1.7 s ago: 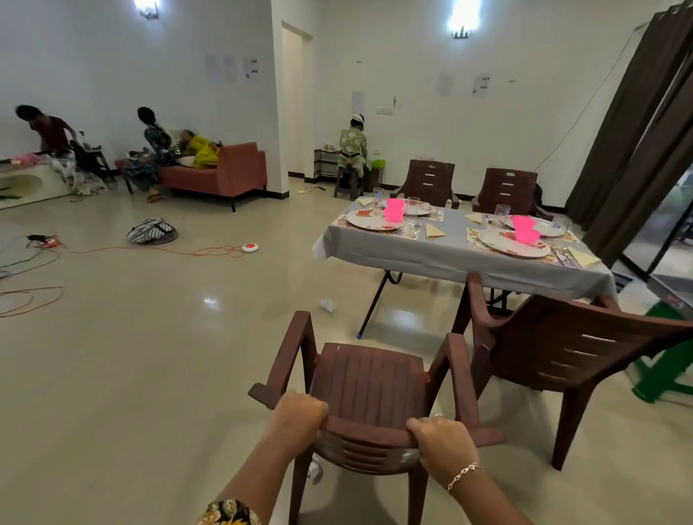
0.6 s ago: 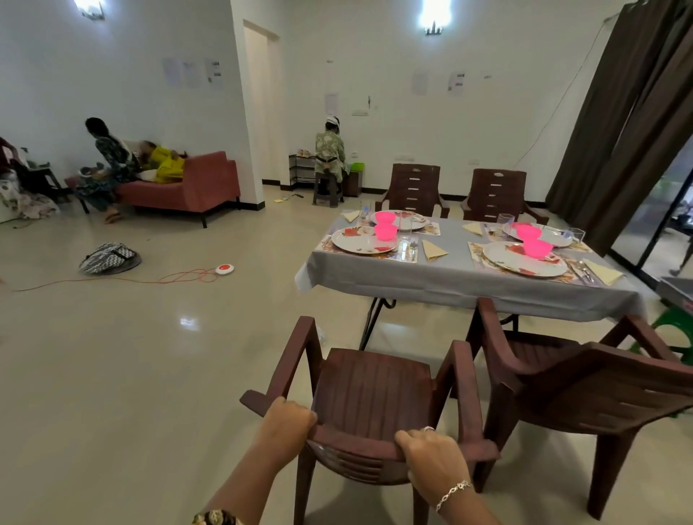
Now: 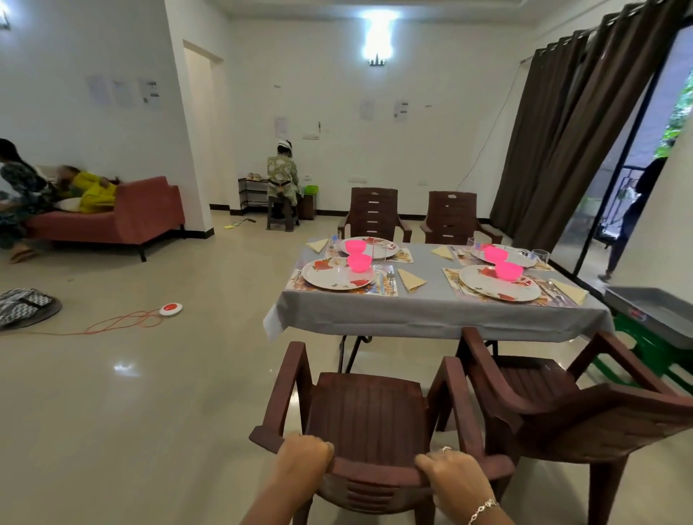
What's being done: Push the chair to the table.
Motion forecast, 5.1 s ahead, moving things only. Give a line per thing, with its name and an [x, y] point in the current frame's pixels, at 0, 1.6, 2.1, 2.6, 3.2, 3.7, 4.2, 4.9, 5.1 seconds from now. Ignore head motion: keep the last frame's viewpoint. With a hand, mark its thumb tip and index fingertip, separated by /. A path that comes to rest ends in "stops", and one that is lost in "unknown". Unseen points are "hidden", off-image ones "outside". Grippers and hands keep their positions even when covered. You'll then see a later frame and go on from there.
brown plastic armchair: [370, 433] hidden hidden hidden [406, 400] stops

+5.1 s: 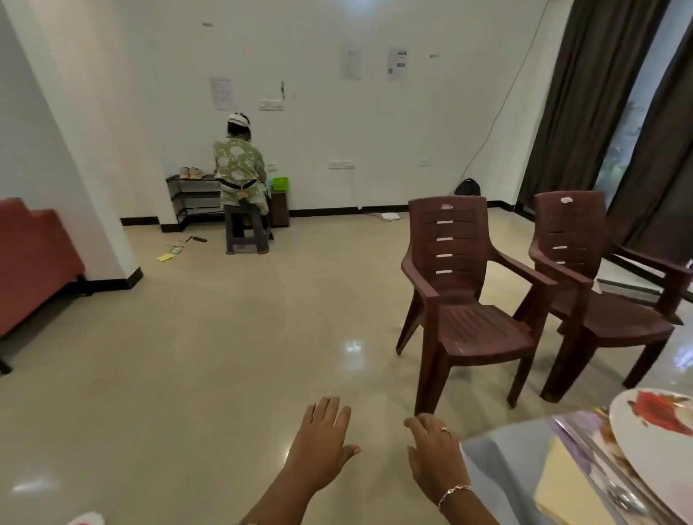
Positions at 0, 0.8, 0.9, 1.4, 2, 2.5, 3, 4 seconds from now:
left hand: [356, 449]/[340, 429] [373, 251]/[367, 246] [371, 238]/[370, 228] [381, 209]/[379, 214] [429, 195]/[440, 188] [451, 205]/[463, 202] [469, 206]/[470, 210] [466, 202]/[466, 208]
right hand: [408, 486]/[401, 445] [400, 274]/[402, 258] [397, 263]/[400, 249] [406, 230]/[410, 217] [441, 203]/[447, 201] [437, 179]/[449, 199] [443, 203]/[454, 206] [438, 203]/[439, 207]

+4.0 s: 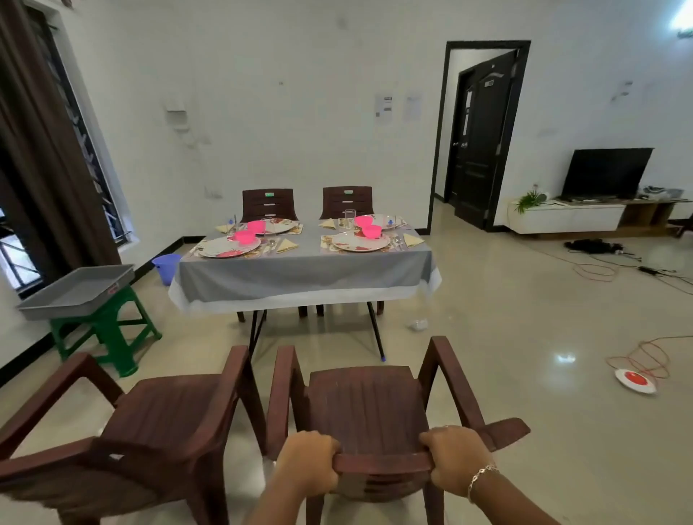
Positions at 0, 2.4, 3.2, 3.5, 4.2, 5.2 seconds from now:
brown plastic armchair: [368, 428] [362, 331] [355, 325] [354, 324] [356, 318] [365, 327]
left hand: [332, 466]/[334, 460] [344, 312]/[338, 315] [323, 295]/[326, 297] [320, 293]/[324, 296] [332, 286]/[335, 287] [313, 323]/[304, 297]
right hand: [431, 459]/[427, 447] [387, 305]/[397, 313] [385, 297]/[383, 304] [378, 294]/[378, 301] [384, 285]/[386, 292] [367, 354]/[351, 328]

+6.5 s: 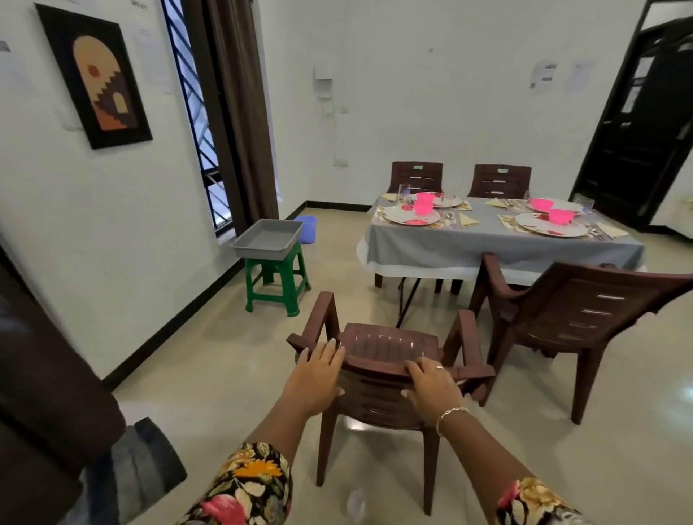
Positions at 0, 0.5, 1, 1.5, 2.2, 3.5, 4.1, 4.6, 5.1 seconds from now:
brown plastic armchair: [384, 373] [385, 372] [388, 357] [398, 330] [406, 312] [411, 292] stops
left hand: [344, 385]/[343, 342] [332, 369]/[341, 354] [344, 337]/[345, 337] [364, 304]/[363, 306] [377, 284]/[380, 285] [397, 262]/[400, 264] [397, 256]/[400, 257] [396, 253]/[398, 255] [398, 274]/[402, 243]
right hand: [401, 385]/[404, 355] [415, 383]/[410, 372] [429, 384]/[422, 366] [431, 340]/[428, 327] [439, 298]/[436, 300] [454, 271]/[448, 274] [455, 280]/[446, 269] [453, 277]/[445, 266] [443, 302]/[448, 269]

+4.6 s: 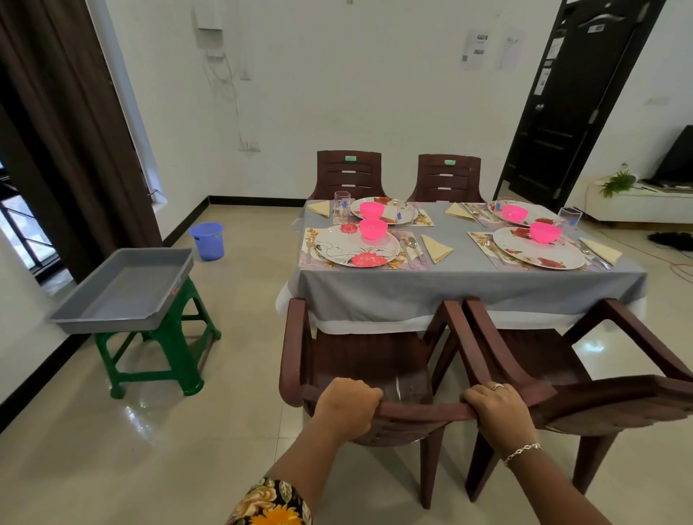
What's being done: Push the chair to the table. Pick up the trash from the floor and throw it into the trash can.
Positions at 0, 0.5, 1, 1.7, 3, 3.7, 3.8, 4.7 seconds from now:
left hand: [365, 401]/[368, 396] [379, 465]/[377, 383] outside outside outside outside outside outside
right hand: [481, 433]/[466, 417] outside/[484, 441] outside outside outside outside outside outside

